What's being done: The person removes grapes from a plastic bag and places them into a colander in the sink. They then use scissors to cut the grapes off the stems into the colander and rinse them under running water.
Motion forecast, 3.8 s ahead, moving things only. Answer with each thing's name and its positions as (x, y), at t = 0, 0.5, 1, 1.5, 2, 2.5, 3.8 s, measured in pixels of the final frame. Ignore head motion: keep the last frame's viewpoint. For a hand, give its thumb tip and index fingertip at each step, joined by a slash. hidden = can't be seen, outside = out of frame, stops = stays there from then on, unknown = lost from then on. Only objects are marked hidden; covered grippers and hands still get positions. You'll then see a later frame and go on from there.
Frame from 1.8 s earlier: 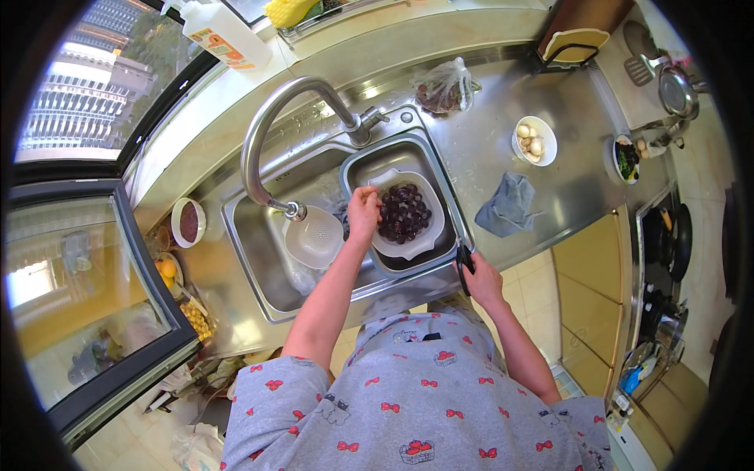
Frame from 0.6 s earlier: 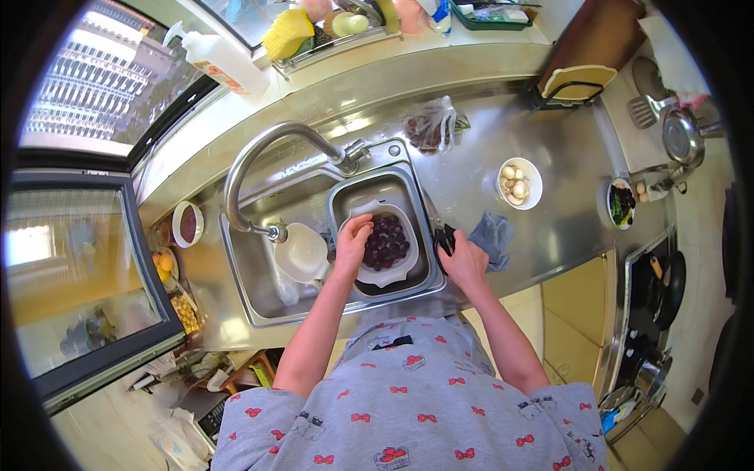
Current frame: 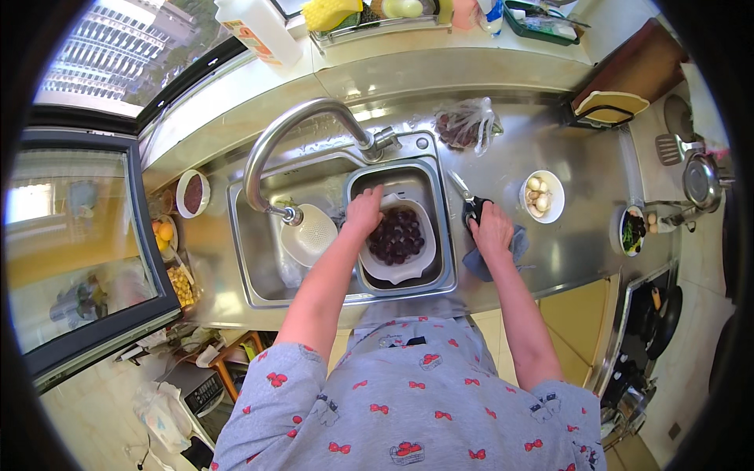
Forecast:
white colander of dark grapes: (397, 239) (398, 241) (342, 217) (324, 218) (311, 222) (311, 216) (345, 217)
left hand: (376, 213)/(379, 196) (363, 231)/(365, 218) (311, 236)/(308, 218) (301, 240)/(294, 226) (293, 241)/(287, 225) (291, 236)/(285, 219) (312, 227)/(314, 208)
right hand: (473, 220)/(486, 211) (470, 214)/(481, 202) (430, 151)/(427, 122) (312, 242)/(305, 211) (316, 234)/(304, 227) (317, 217)/(314, 189) (350, 241)/(341, 205)

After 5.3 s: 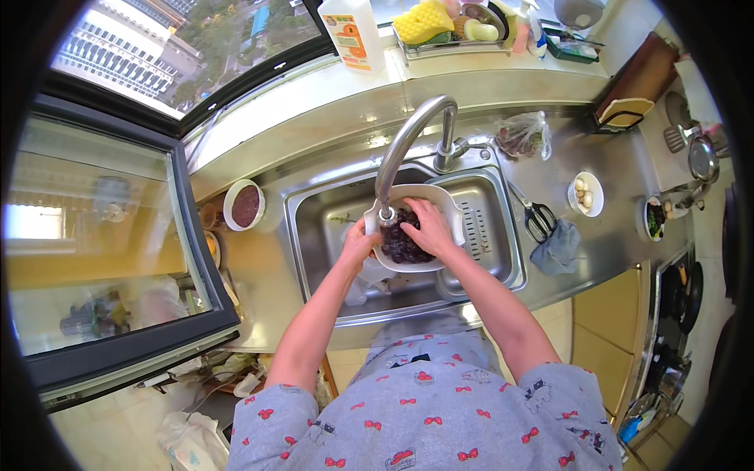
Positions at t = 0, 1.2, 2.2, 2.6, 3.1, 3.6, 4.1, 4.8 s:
white colander of dark grapes: (413, 228) (358, 229) (407, 232) (433, 241) (459, 246) (458, 241) (487, 246) (487, 246)
clear plastic bag: (524, 137) (524, 137) (524, 137) (524, 137) (524, 137) (522, 134) (550, 177) (552, 256)
left hand: (382, 238)/(383, 219) (325, 221)/(330, 205) (385, 259)/(367, 240) (430, 278)/(409, 268) (460, 278)/(442, 274) (455, 279)/(429, 273) (541, 200)/(526, 181) (543, 273)/(538, 262)
right hand: (404, 229)/(406, 202) (333, 233)/(343, 207) (472, 151)/(486, 131) (464, 175)/(464, 148) (529, 181)/(532, 173) (530, 114)/(529, 117) (549, 172)/(540, 173) (555, 257)/(550, 249)

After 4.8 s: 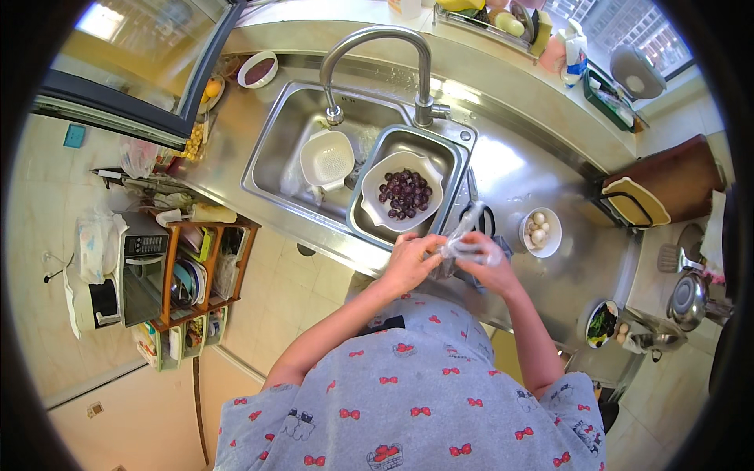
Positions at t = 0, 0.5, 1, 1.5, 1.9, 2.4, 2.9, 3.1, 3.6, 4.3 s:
clear plastic bag: (459, 247) (459, 262) (459, 264) (468, 257) (475, 263) (466, 268) (458, 270) (458, 273) (467, 276) (459, 270)
bunch of red grapes: hidden hidden hidden hidden hidden (446, 280) (449, 274) (449, 277) (463, 277) (472, 265)
left hand: (442, 258)/(445, 246) (444, 264)/(443, 260) (424, 263)/(426, 248) (428, 259)/(422, 256) (425, 291)/(433, 290) (426, 317)/(427, 321) (405, 310)/(402, 312) (400, 304)/(402, 307) (423, 289)/(425, 291) (430, 232)/(445, 221)
right hand: (463, 252)/(464, 242) (470, 265)/(473, 264) (491, 268)/(496, 256) (512, 258)/(513, 252) (468, 288)/(460, 281) (461, 273)/(461, 273) (477, 262)/(476, 259) (472, 267)/(473, 265) (489, 276)/(489, 273) (503, 260)/(507, 254)

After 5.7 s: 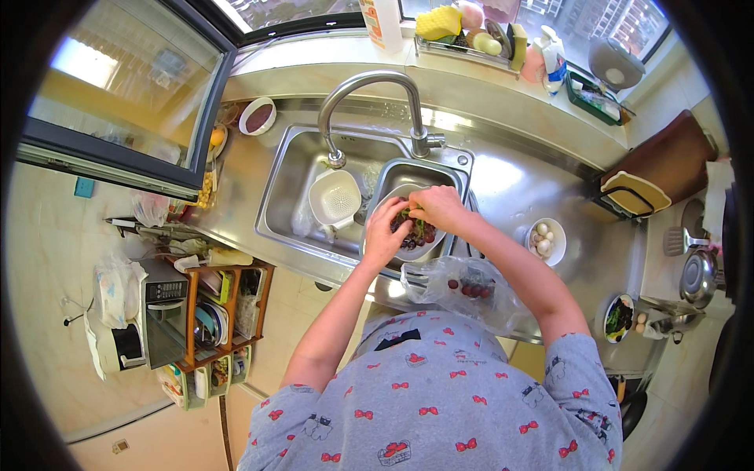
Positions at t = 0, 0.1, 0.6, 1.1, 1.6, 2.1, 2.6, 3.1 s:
black-handled kitchen scissors: (474, 210) (474, 210) (477, 229) (482, 227) (483, 217) (481, 210) (440, 244) (425, 255)
left hand: (406, 222)/(402, 202) (410, 221)/(406, 206) (396, 213)/(390, 217) (390, 220)/(390, 231) (394, 229)/(395, 234) (401, 231)/(403, 235) (405, 235)/(406, 239) (406, 237)/(406, 243)
right hand: (414, 213)/(419, 209) (410, 212)/(415, 208) (483, 232)/(493, 220) (492, 236)/(504, 224) (494, 224)/(501, 215) (488, 229)/(496, 215) (440, 254)/(449, 259) (423, 264)/(439, 272)

